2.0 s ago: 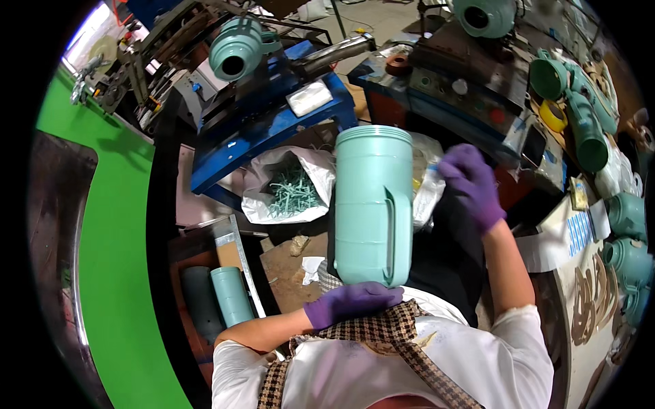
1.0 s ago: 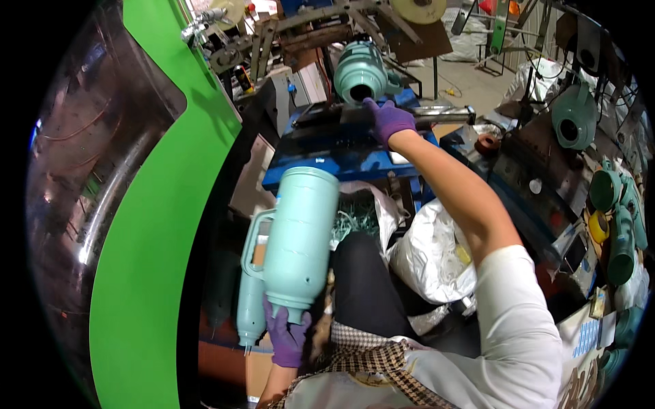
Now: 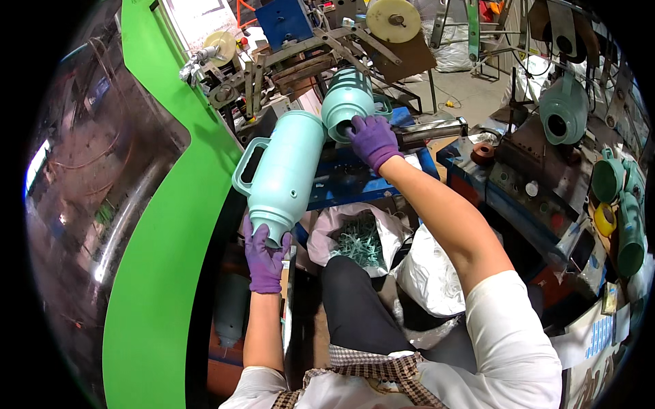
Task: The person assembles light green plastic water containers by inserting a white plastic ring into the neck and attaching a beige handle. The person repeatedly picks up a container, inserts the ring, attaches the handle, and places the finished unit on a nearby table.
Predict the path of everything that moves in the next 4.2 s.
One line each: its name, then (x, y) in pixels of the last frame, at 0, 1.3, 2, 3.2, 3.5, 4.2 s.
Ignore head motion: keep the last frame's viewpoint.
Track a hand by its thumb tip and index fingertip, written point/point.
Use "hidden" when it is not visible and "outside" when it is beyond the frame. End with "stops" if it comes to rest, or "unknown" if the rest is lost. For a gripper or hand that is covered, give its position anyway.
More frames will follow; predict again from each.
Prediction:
light green plastic container: (285, 176) (357, 105) stops
light green plastic container: (348, 104) (422, 284) (376, 217) (567, 105) (562, 112) (562, 112)
light green plastic container: (563, 110) (563, 110) (563, 115) (483, 340) (482, 336) (447, 299)
left hand: (263, 228)/(249, 211) (443, 269)/(491, 201) (310, 256)/(302, 235) (558, 124)/(551, 110) (561, 240)/(581, 192) (478, 224)/(479, 227)
right hand: (353, 133)/(349, 126) (447, 244)/(453, 225) (555, 140)/(564, 110) (507, 359)/(517, 331) (516, 342)/(525, 308) unknown

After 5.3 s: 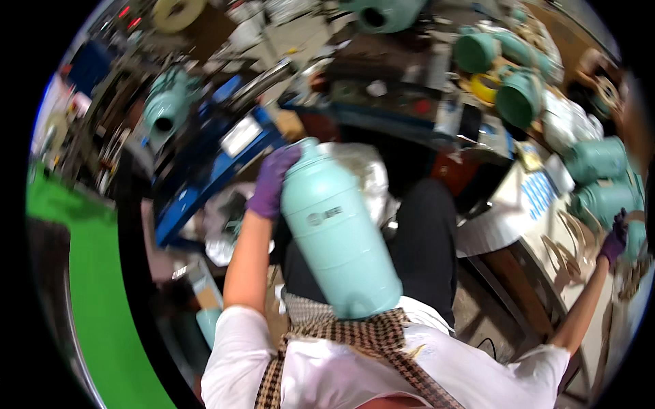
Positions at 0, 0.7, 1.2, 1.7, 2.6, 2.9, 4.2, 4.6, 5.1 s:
light green plastic container: (338, 233) (314, 253) (359, 245) (371, 244) hidden hidden hidden (549, 74) (549, 74)
light green plastic container: (210, 325) (210, 325) (210, 325) (210, 325) (210, 325) (216, 341) (233, 252) (224, 238) (247, 267)
beige plastic handle: (632, 220) (282, 303) (327, 106) (415, 173) hidden hidden hidden hidden hidden
left hand: (298, 153)/(305, 148) (290, 179)/(302, 169) (307, 193)/(329, 183) (365, 242)/(376, 202) (252, 362)/(253, 360) (236, 376)/(237, 365) (269, 262)/(254, 242) (243, 268)/(210, 247) (260, 282)/(208, 258)
right hand: (620, 220)/(624, 207) (336, 270)/(318, 249) (405, 149)/(366, 138) (409, 154)/(371, 137) unknown

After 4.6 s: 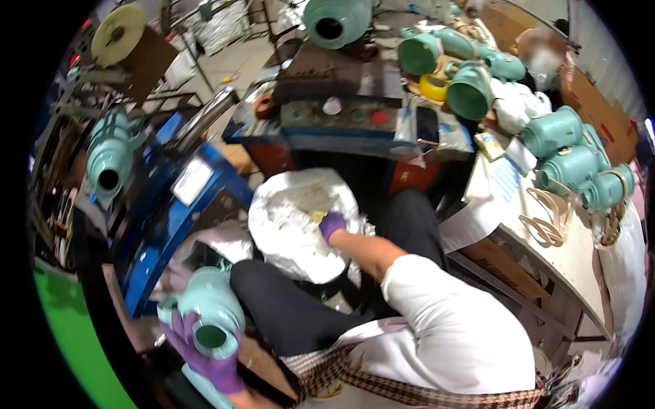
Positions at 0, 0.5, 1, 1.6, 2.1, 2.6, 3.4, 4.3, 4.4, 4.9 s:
light green plastic container: (210, 309) (244, 335) (242, 348) (197, 375) (211, 344) (271, 306) (294, 288) (263, 312) (251, 322) (199, 362)
small blue sticker: hidden hidden hidden hidden hidden hidden (504, 193) (265, 240) (254, 241) hidden
left hand: (233, 329)/(191, 316) (254, 338)/(192, 326) (271, 333)/(213, 319) (276, 323)/(220, 300) (285, 319)/(253, 292) (307, 346)/(303, 329) (332, 357)/(349, 347) (333, 357)/(356, 348) (329, 363)/(328, 353) outside/(228, 398)
right hand: (327, 234)/(326, 229) (281, 219)/(273, 208) (305, 307)/(298, 298) (275, 330)/(262, 330) (283, 327)/(275, 327) (435, 239)/(436, 228) (506, 198)/(509, 197) (269, 242)/(266, 217) (257, 244)/(248, 204) (131, 193)/(122, 174)

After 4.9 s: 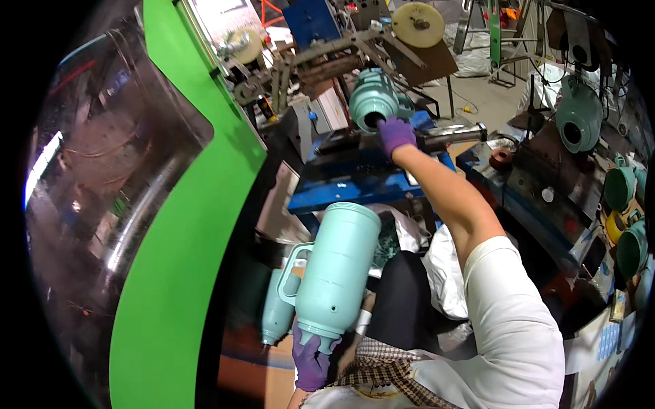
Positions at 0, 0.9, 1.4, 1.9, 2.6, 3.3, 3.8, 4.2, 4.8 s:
light green plastic container: (374, 99) (446, 302) (440, 285) (429, 177) (583, 114) (579, 122) stops
light green plastic container: (578, 116) (578, 116) (578, 116) (574, 185) (523, 348) (510, 319) (480, 303) (472, 303) (489, 306)
light green plastic container: (336, 274) (382, 94) (383, 104) stops
left hand: (320, 337)/(307, 313) (395, 141)/(407, 120) (422, 266)/(439, 219) (367, 222)/(350, 186) (579, 141)/(568, 117) (541, 247)/(542, 236) (501, 216)/(507, 220) (494, 222)/(497, 223) (498, 237)/(503, 232)
right hand: (379, 141)/(379, 123) (490, 300)/(497, 282) (539, 220)/(564, 180) (572, 243)/(578, 217) (554, 365)/(561, 348) unknown

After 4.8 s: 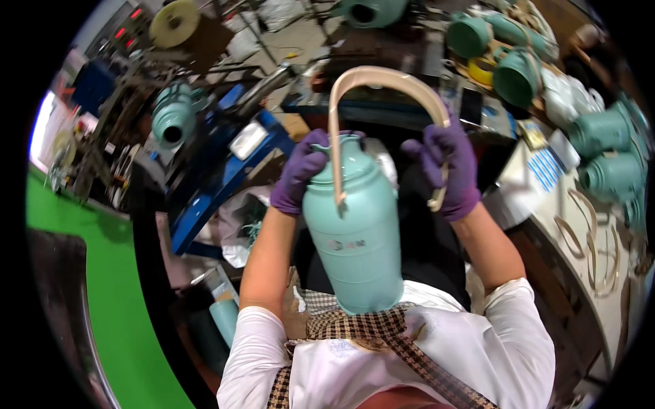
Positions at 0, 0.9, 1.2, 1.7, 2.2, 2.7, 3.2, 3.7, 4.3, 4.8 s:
light green plastic container: (370, 10) (370, 10) (370, 10) (370, 10) (370, 10) (370, 10) outside (435, 217) (419, 234) (401, 213)
light green plastic container: (353, 227) (350, 234) (374, 228) (370, 231) (558, 98) (551, 57) stops
light green plastic container: (175, 115) (175, 115) (175, 115) (175, 115) (175, 115) (165, 111) (164, 162) (303, 54) outside (385, 6)
beige plastic handle: (387, 78) (313, 103) (331, 102) (407, 211) (573, 109) hidden hidden hidden hidden hidden
left hand: (323, 156)/(331, 148) (310, 168)/(318, 156) (320, 190)/(335, 182) (351, 250)/(374, 214) (318, 244)/(315, 219) (209, 134)/(198, 103) (176, 217)/(142, 193) (249, 105)/(259, 90) (387, 7)/outside (420, 170)/(411, 147)
right hand: (438, 138)/(434, 100) (365, 182)/(347, 166) (389, 155)/(365, 129) (377, 141)/(347, 147) (587, 167)/(580, 157) (450, 53)/(455, 34) (377, 18)/outside (516, 218)/(522, 199) (476, 233)/(467, 194) (580, 243)/(571, 240)

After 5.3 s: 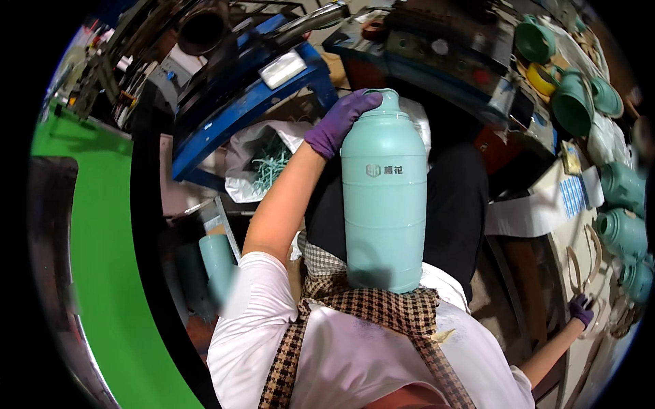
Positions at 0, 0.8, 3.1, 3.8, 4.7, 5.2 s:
light green plastic container: (384, 194) (352, 195) hidden hidden hidden hidden
light green plastic container: (218, 266) (218, 266) (229, 268) (257, 239) (243, 163) (262, 230)
beige plastic handle: (592, 310) (295, 50) hidden hidden hidden hidden
left hand: (380, 102)/(387, 100) (312, 104)/(343, 95) (230, 310)/(243, 302) (285, 247)/(226, 222) (251, 184)/(190, 168) (295, 246)/(255, 214)
right hand: (591, 309)/(592, 299) (374, 94)/(362, 89) (521, 133)/(513, 118) (329, 248)/(309, 229) (375, 146)/(367, 141) (389, 123)/(384, 120)

